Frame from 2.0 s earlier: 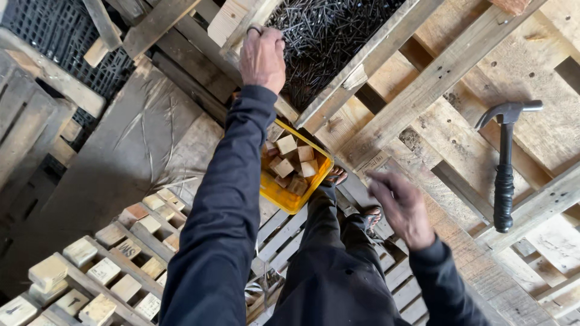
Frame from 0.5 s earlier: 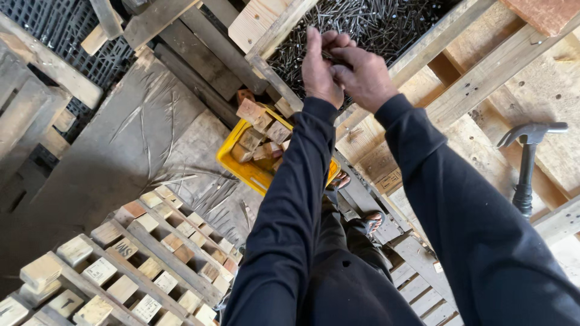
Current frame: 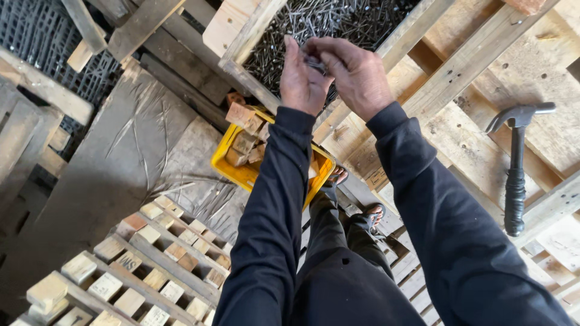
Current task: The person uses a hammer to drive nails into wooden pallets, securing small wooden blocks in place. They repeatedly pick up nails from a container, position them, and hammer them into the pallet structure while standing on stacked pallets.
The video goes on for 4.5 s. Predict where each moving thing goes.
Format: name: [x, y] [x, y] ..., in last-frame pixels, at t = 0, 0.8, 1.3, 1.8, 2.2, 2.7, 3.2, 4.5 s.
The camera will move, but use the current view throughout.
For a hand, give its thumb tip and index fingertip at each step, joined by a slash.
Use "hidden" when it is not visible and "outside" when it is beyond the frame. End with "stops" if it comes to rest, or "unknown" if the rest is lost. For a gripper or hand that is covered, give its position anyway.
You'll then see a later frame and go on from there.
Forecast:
claw hammer with black grip: [517, 161] [517, 161] [517, 161] [517, 161] [517, 161] [517, 161] [517, 161] outside
handful of nails: [314, 63] [271, 74] [284, 74] [290, 70] [280, 74] [282, 92] [492, 216] [501, 323]
left hand: [286, 44]/[308, 51] [254, 46]/[268, 48] [274, 38]/[286, 50] [273, 41]/[282, 47] [260, 39]/[276, 50] [290, 72]/[291, 70] [504, 231]/[496, 228] outside
right hand: [332, 53]/[327, 43] [304, 59]/[309, 59] [310, 74]/[327, 73] [302, 66]/[308, 64] [300, 69]/[310, 61] [310, 57]/[318, 57] [522, 230]/[505, 212] outside

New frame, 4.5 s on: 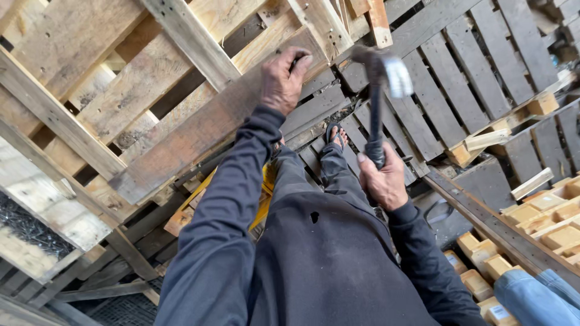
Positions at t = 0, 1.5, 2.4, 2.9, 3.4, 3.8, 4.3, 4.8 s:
claw hammer with black grip: [376, 109] [348, 119] [510, 206] [538, 157] [573, 95] [375, 88] [366, 89] [343, 81]
handful of nails: [295, 63] hidden hidden hidden hidden [265, 37] [266, 61] [296, 53]
reddish-brown wooden plank: [216, 118] [227, 113] [196, 123] stops
left hand: [308, 60]/[306, 58] [300, 91]/[277, 48] [264, 46]/[259, 27] [268, 39]/[266, 29] [268, 37]/[262, 26] [266, 31]/[265, 27] [265, 43]/[269, 50] [306, 50]/[303, 46]
right hand: [361, 157]/[367, 155] [345, 158]/[345, 163] [477, 199]/[448, 155] outside/[567, 179] outside [371, 130]/[373, 139] [361, 132]/[363, 133] [353, 126]/[360, 131]

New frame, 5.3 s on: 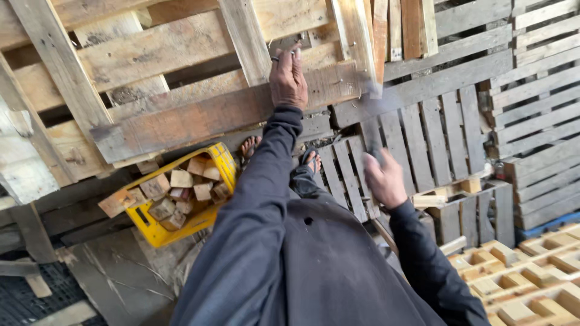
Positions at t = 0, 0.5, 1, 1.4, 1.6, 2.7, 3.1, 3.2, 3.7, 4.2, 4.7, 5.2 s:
claw hammer with black grip: [371, 127] [361, 122] [368, 125] [362, 127] [330, 123] [311, 145] [294, 179] [285, 188] [319, 139] [301, 168] [284, 149] [283, 153]
reddish-brown wooden plank: [227, 112] [227, 112] [227, 112] [227, 112] [227, 112] [244, 115] [245, 114] [247, 113] [246, 113] [243, 109] [245, 106] [237, 110]
left hand: [295, 55]/[297, 47] [292, 50]/[293, 50] [299, 45]/[296, 49] [277, 40]/[281, 33] [205, 114]/[202, 102] [234, 148]/[213, 100] [233, 138]/[212, 95] [236, 139]/[212, 95] [231, 138]/[210, 98] [235, 131]/[215, 96] [242, 116]/[214, 86] [218, 111]/[225, 108]
right hand: [378, 159]/[376, 164] [376, 150]/[374, 156] [371, 154]/[367, 165] [359, 158]/[358, 167] [330, 159]/[333, 165] [296, 177]/[296, 180] [297, 210]/[304, 211] [297, 217]/[304, 218] [329, 171]/[343, 161] [305, 197]/[305, 198] [289, 181]/[293, 185] [285, 184]/[288, 186]

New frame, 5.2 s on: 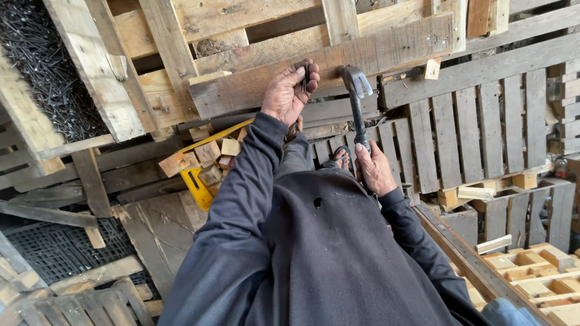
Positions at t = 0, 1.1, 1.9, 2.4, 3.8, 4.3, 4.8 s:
claw hammer with black grip: [357, 116] [368, 115] [389, 72] [536, 114] [381, 100] [366, 105] [359, 114]
handful of nails: [305, 78] [316, 59] hidden hidden [297, 62] [297, 78] [293, 66]
left hand: [300, 67]/[308, 63] [328, 62]/[326, 58] [287, 38]/[289, 33] [290, 38]/[290, 32] [286, 48]/[294, 39] [284, 61]/[293, 60] [296, 63]/[298, 66]
right hand: [358, 146]/[357, 151] [365, 151]/[362, 158] [393, 124]/[386, 126] [498, 137]/[473, 126] [378, 133]/[373, 141] [365, 136]/[363, 148] [358, 144]/[356, 156]

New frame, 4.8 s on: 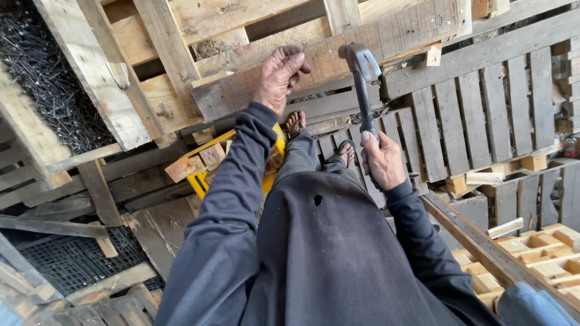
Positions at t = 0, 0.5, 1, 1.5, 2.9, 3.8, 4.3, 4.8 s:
claw hammer with black grip: [364, 104] [372, 105] [434, 97] [551, 130] [351, 96] outside stops
handful of nails: [295, 60] [311, 66] hidden hidden hidden [205, 94] hidden hidden
reddish-brown wooden plank: [328, 59] [328, 59] [328, 59] [328, 59] [328, 59] [328, 59] [311, 36] [299, 35]
small pale wooden block: [211, 79] [211, 79] [211, 79] [211, 79] [211, 79] [211, 79] [209, 58] hidden
left hand: [297, 57]/[299, 60] [320, 69]/[319, 62] [283, 42]/[282, 37] [274, 42]/[269, 26] [273, 30]/[268, 25] [211, 98]/[201, 90] [220, 104]/[188, 62] [223, 101]/[195, 89]
right hand: [365, 134]/[363, 146] [371, 145]/[368, 151] [397, 144]/[388, 138] [562, 150]/[510, 106] [368, 117]/[370, 129] [291, 119]/[275, 86] [246, 85]/[229, 47] [242, 84]/[223, 53]

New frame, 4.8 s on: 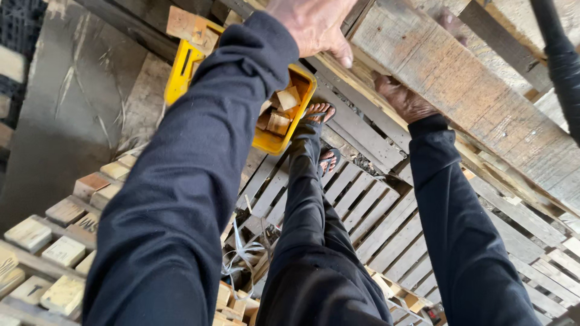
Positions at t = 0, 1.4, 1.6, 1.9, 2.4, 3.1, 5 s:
claw hammer with black grip: [557, 45] [557, 45] [557, 45] [557, 45] [564, 18] [522, 108] [451, 98]
handful of nails: hidden [337, 43] [342, 44] [339, 46] [345, 86] [360, 26] hidden
reddish-brown wooden plank: [480, 95] [475, 107] [475, 109] [485, 114] [526, 113] stops
left hand: [350, 56]/[344, 7] [357, 37]/[356, 42] [361, 40]/[357, 41] [358, 42]/[351, 43] [338, 51]/[354, 47] [382, 23]/[382, 3] outside
right hand: [374, 63]/[402, 14] [381, 69]/[404, 19] [371, 73]/[397, 28] [368, 79]/[388, 38] [567, 89]/outside [509, 168]/[493, 146] [467, 136]/[457, 147]

